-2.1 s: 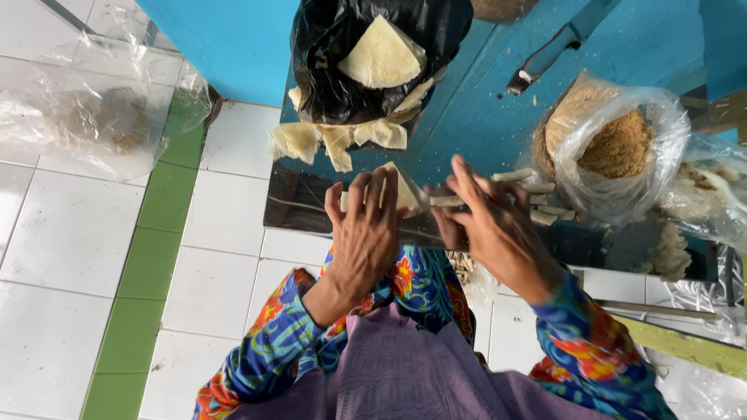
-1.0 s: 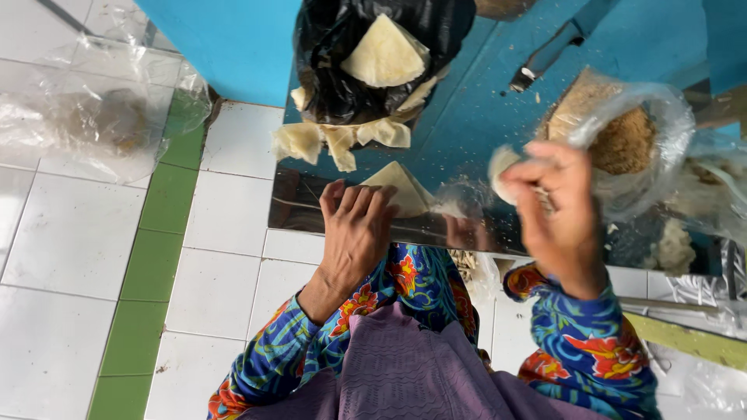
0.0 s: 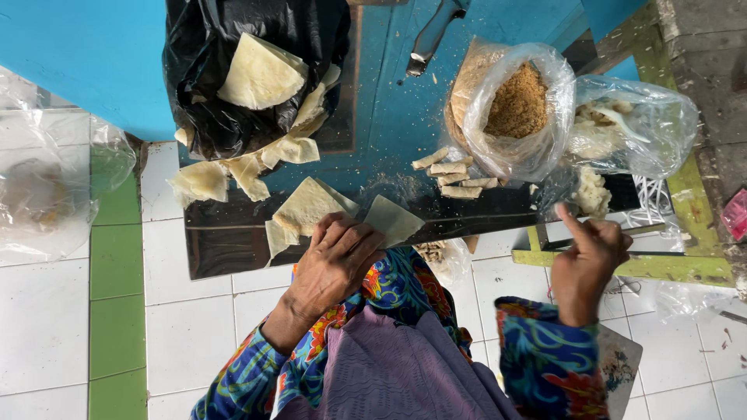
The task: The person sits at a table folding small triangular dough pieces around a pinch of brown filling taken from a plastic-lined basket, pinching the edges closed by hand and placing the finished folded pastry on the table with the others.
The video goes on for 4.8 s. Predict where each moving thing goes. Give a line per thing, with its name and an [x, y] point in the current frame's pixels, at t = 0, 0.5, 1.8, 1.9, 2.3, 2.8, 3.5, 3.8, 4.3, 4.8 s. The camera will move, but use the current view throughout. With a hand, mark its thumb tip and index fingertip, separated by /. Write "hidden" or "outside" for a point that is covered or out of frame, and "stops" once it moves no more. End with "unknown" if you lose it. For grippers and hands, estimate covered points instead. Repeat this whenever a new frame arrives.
triangular dough wrapper: [391, 222] [400, 218] [400, 213] [400, 213] [400, 213] [398, 215] [393, 212] [392, 209] [389, 206] [388, 200]
left hand: [381, 256]/[382, 233] [390, 250]/[389, 231] [367, 240]/[379, 219] [368, 239]/[380, 221] [366, 245]/[377, 225] [367, 248]/[377, 225] [380, 252]/[393, 228] [384, 238]/[388, 222] [384, 231]/[384, 215] [375, 226]/[378, 208]
right hand: [576, 243]/[558, 211] [436, 210]/[392, 198] [506, 95]/[505, 79] [507, 100]/[512, 75] [418, 201]/[419, 187] [427, 217]/[423, 190] [418, 232]/[406, 200] [405, 226]/[392, 191] [406, 224]/[393, 195] [401, 219]/[390, 181]

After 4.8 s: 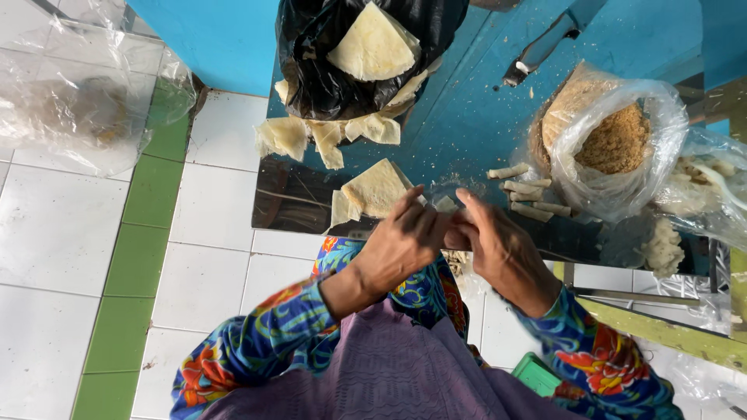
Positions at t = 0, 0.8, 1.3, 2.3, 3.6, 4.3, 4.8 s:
triangular dough wrapper: hidden hidden hidden [379, 182] [452, 222] [447, 222] [457, 221]
left hand: [428, 230]/[436, 213] [444, 207]/[435, 157] [366, 225]/[372, 204] [363, 225]/[373, 202] [419, 253]/[440, 234] [422, 252]/[441, 233] [431, 250]/[437, 231]
right hand: [457, 231]/[461, 191] [479, 216]/[464, 166] [495, 201]/[499, 148] [397, 179]/[397, 137] [589, 259]/[560, 241] [488, 217]/[450, 194] [603, 203]/[575, 176]

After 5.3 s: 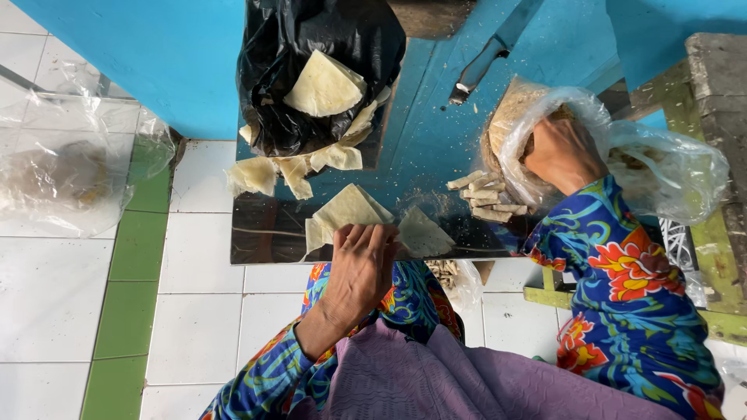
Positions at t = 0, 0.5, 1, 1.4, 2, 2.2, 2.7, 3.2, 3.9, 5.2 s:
triangular dough wrapper: [423, 234] [423, 234] [417, 234] [422, 233] [420, 229] [419, 225] [415, 223] [425, 222] [418, 223] [486, 188]
left hand: [395, 244]/[395, 235] [398, 251]/[403, 241] [398, 252]/[402, 242] [400, 253]/[408, 239] [406, 259]/[417, 239] [413, 254]/[417, 233] [408, 251]/[412, 237] [406, 232]/[407, 223] [402, 248]/[408, 229] [332, 218]/[326, 200]
right hand: [539, 150]/[541, 143] [521, 169]/[528, 155] [459, 246]/[434, 224] [453, 243]/[447, 207] [438, 245]/[438, 207] [432, 253]/[430, 207] [432, 245]/[424, 211] [436, 230]/[425, 190] [439, 235]/[430, 209] [370, 208]/[368, 163]

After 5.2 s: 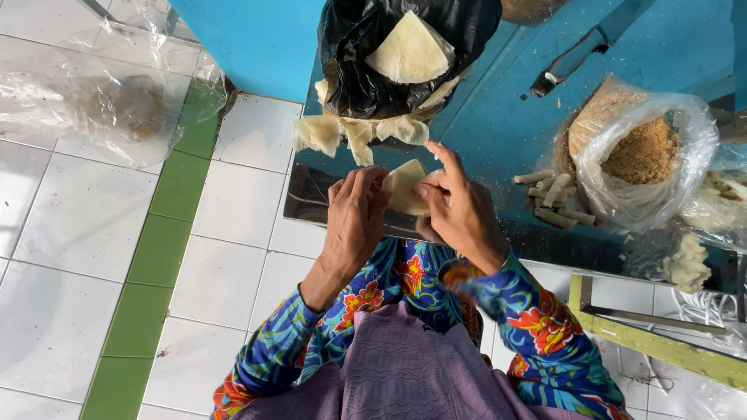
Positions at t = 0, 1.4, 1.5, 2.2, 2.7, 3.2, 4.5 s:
triangular dough wrapper: [406, 187] [459, 166] [452, 165] [535, 193] [481, 228] stops
small stack of dough wrappers: [398, 195] [420, 182] [422, 181] [408, 185] stops
left hand: [386, 191]/[384, 172] [428, 192]/[432, 172] [444, 192]/[443, 172] [387, 177]/[381, 166] [438, 253]/[462, 233] [439, 255]/[459, 237] [450, 254]/[458, 243]
right hand: [426, 189]/[434, 142] [465, 182]/[491, 133] [463, 182]/[488, 134] [552, 184]/[591, 150] [523, 231]/[488, 201] [515, 219]/[487, 188] [640, 158]/[650, 130]

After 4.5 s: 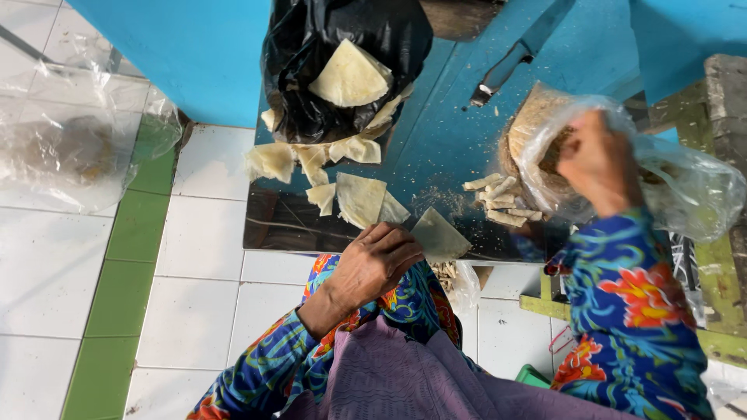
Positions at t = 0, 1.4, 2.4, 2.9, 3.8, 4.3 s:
triangular dough wrapper: [439, 236] [431, 231] [431, 233] [432, 222] [431, 227] [440, 210]
left hand: [414, 263]/[420, 251] [410, 268]/[424, 244] [430, 242]/[419, 235] [415, 245]/[417, 231] [417, 259]/[418, 229] [352, 193]/[358, 173]
right hand: [573, 153]/[578, 127] [454, 257]/[450, 231] [445, 236]/[442, 174] [445, 238]/[442, 200] [456, 250]/[440, 218] [452, 213]/[460, 168]

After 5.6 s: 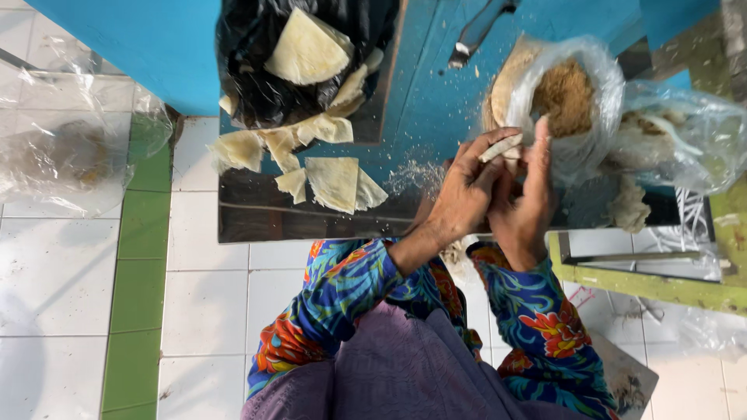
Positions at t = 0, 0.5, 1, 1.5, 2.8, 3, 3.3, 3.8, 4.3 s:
bunch of small rolled pastries: [504, 149] [497, 262] hidden hidden hidden hidden hidden hidden hidden
triangular dough wrapper: hidden hidden hidden [336, 181] [379, 179] [393, 167] [432, 157] [423, 200] [420, 208]
small stack of dough wrappers: [336, 184] [336, 184] [336, 184] [321, 182] [361, 169] [351, 169] [339, 168] [319, 166] [319, 166]
left hand: [499, 166]/[516, 135] [496, 264]/[502, 251] [443, 263]/[449, 258] [305, 198]/[306, 182] [373, 177]/[346, 130] [391, 180]/[358, 129] [391, 187]/[385, 152] [405, 237]/[415, 205] [406, 243]/[410, 219]
right hand: [503, 168]/[553, 127] [499, 259]/[526, 238] [486, 259]/[493, 243] [358, 219]/[359, 175] [391, 166]/[392, 132] [406, 164]/[410, 125] [455, 145]/[456, 111] [489, 229]/[483, 191] [612, 247]/[603, 211]

